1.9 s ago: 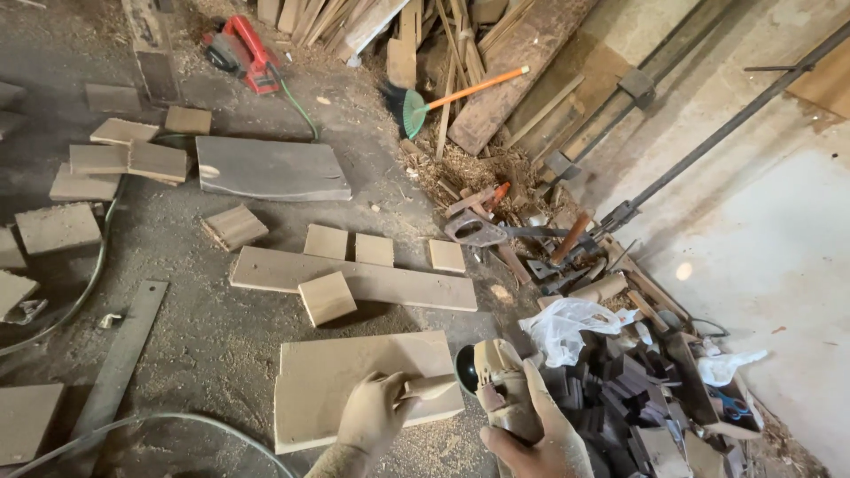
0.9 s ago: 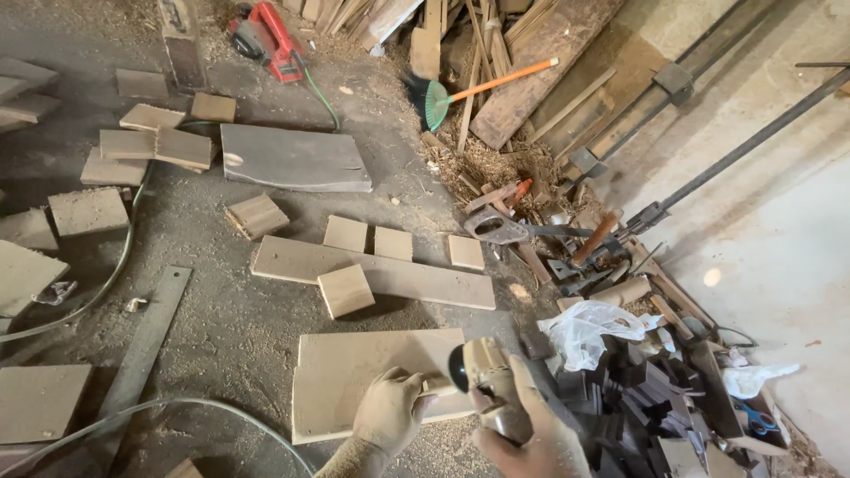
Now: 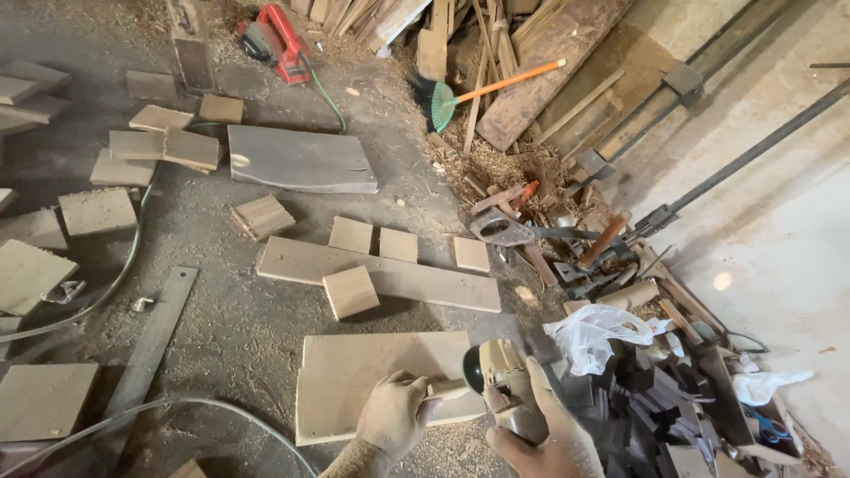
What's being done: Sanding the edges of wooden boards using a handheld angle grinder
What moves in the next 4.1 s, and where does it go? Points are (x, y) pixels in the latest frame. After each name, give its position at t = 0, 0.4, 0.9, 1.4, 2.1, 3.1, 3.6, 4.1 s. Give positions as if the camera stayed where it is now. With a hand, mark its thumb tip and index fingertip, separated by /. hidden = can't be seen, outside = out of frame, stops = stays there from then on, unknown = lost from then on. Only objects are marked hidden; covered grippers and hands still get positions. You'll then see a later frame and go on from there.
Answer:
dusty angle grinder: (507, 384) (476, 385) (478, 392) (540, 382) (532, 388) (502, 390) (469, 391) (554, 399)
small square wooden block: (445, 390) (435, 395) (431, 396) (449, 389) (453, 387) (444, 390) (431, 404) (454, 390)
right hand: (493, 440)/(529, 360) (468, 440)/(478, 370) (510, 383)/(488, 377) (520, 430)/(566, 353) (516, 443)/(559, 371) (485, 448)/(528, 362) (464, 453)/(492, 372) (537, 446)/(565, 371)

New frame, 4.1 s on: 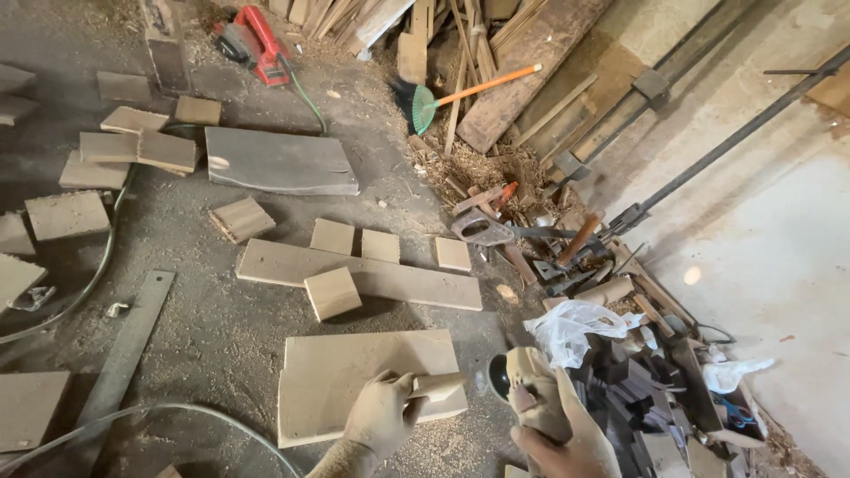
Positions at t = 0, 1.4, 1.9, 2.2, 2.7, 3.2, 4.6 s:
dusty angle grinder: (531, 390) (449, 384) (480, 387) (461, 386) (538, 403) (541, 431) (533, 421)
small square wooden block: (436, 386) (415, 399) (429, 389) (422, 394) (432, 390) (430, 404) (428, 388)
left hand: (417, 399)/(417, 389) (420, 396)/(420, 389) (422, 397)/(419, 393) (423, 393)/(417, 392) (410, 402)/(415, 388) (419, 396)/(423, 386) (428, 400)/(435, 379)
right hand: (515, 435)/(541, 363) (444, 446)/(476, 366) (472, 439)/(498, 363) (449, 447)/(490, 360) (527, 458)/(564, 388) (570, 418)/(541, 401) (522, 471)/(565, 411)

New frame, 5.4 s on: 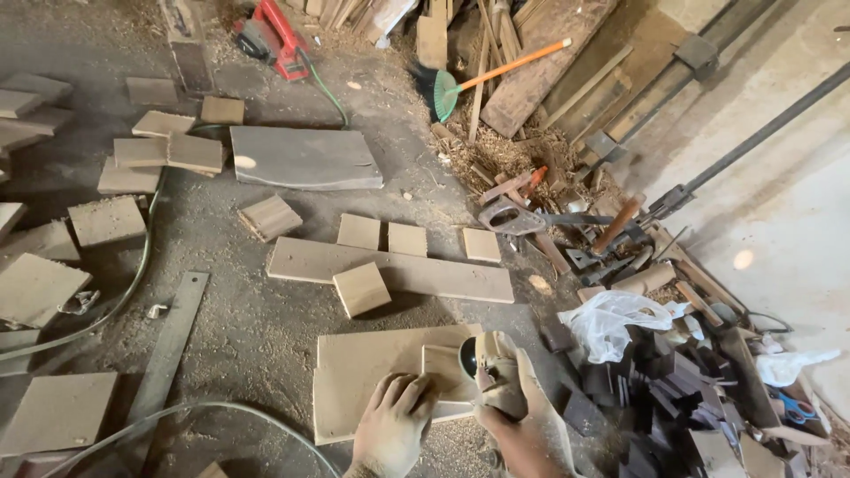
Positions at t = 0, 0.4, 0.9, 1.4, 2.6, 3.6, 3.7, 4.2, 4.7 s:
dusty angle grinder: (498, 372) (485, 368) (462, 361) (492, 384) (460, 373) (547, 406) (546, 410) (550, 421) (531, 395)
left hand: (430, 412)/(433, 390) (430, 414)/(434, 387) (430, 403)/(427, 396) (429, 415)/(429, 397) (430, 420)/(427, 408) (436, 405)/(428, 387) (435, 389)/(426, 364) (439, 423)/(451, 375) (464, 445)/(443, 391)
right hand: (478, 407)/(507, 347) (468, 406)/(494, 358) (454, 403)/(484, 334) (480, 432)/(509, 366) (450, 417)/(487, 345) (525, 452)/(557, 383) (528, 460)/(568, 398) (528, 467)/(562, 398) (512, 437)/(544, 363)

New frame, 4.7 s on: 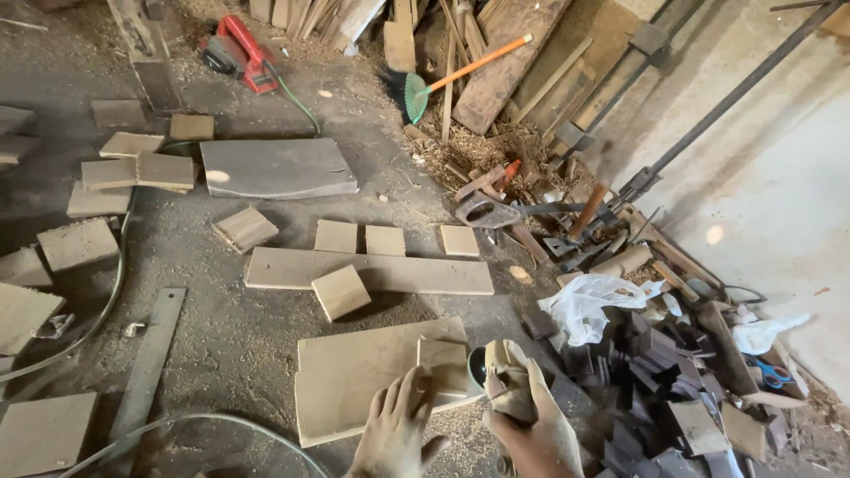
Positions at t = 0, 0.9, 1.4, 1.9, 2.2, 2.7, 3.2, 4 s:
dusty angle grinder: (507, 378) (436, 348) (473, 355) (465, 349) (456, 351) (479, 357) (552, 400) (541, 396)
small square wooden block: (442, 366) (421, 368) (435, 365) (432, 361) (430, 363) (440, 361) (446, 362) (433, 371)
left hand: (449, 434)/(426, 384) (439, 433)/(425, 403) (445, 441)/(431, 383) (443, 437)/(428, 382) (444, 442)/(432, 385) (441, 441)/(433, 382) (449, 389)/(427, 350) (427, 383)/(435, 331)
right hand: (491, 421)/(519, 347) (428, 394)/(459, 323) (464, 395)/(489, 352) (453, 388)/(483, 316) (450, 387)/(478, 324) (469, 396)/(496, 325) (533, 440)/(576, 383) (572, 384)/(543, 388)

